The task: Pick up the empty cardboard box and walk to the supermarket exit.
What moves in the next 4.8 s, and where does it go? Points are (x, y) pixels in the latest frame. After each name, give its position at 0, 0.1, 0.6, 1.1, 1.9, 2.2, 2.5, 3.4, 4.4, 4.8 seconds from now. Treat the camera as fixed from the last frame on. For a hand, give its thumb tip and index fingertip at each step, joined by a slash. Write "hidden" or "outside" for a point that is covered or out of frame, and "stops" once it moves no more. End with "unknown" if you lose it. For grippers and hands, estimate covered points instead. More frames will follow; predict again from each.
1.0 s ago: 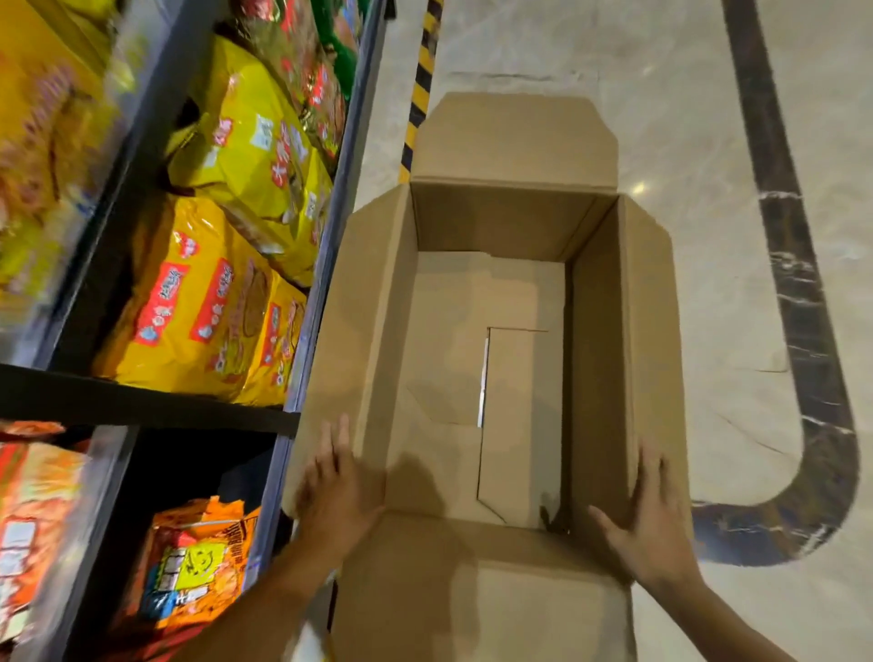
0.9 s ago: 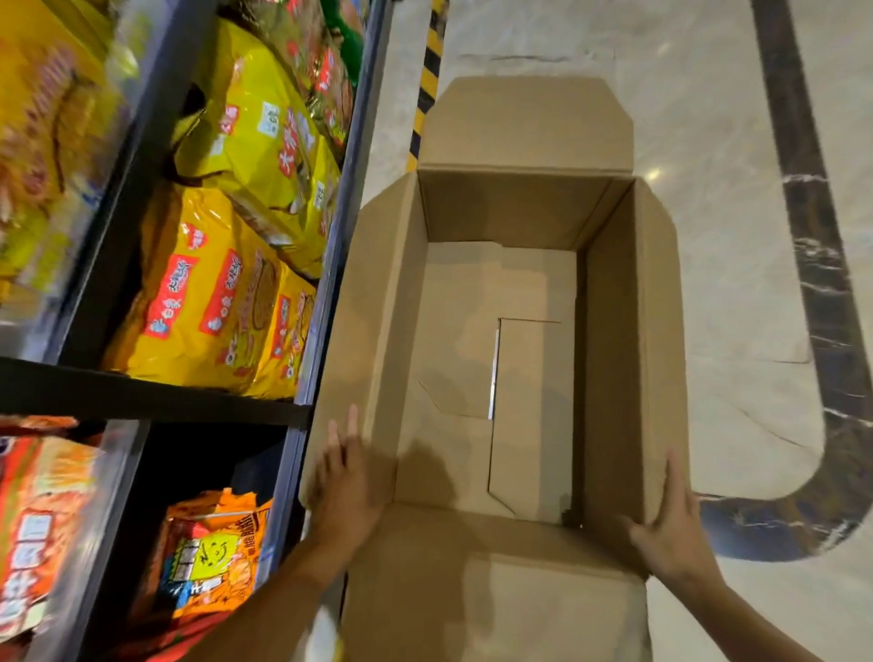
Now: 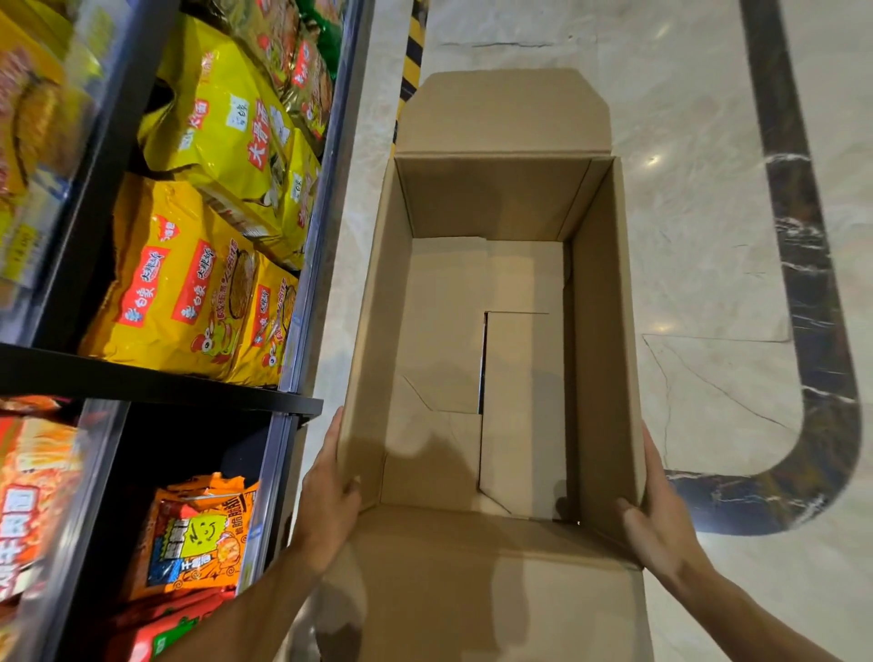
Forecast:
open brown cardboard box: (488, 362) (496, 361) outside hidden hidden hidden hidden hidden outside outside
left hand: (355, 483)/(341, 405) (352, 492)/(341, 408) (258, 402)/(203, 105) unknown
right hand: (612, 498)/(637, 417) (634, 511)/(656, 422) outside unknown

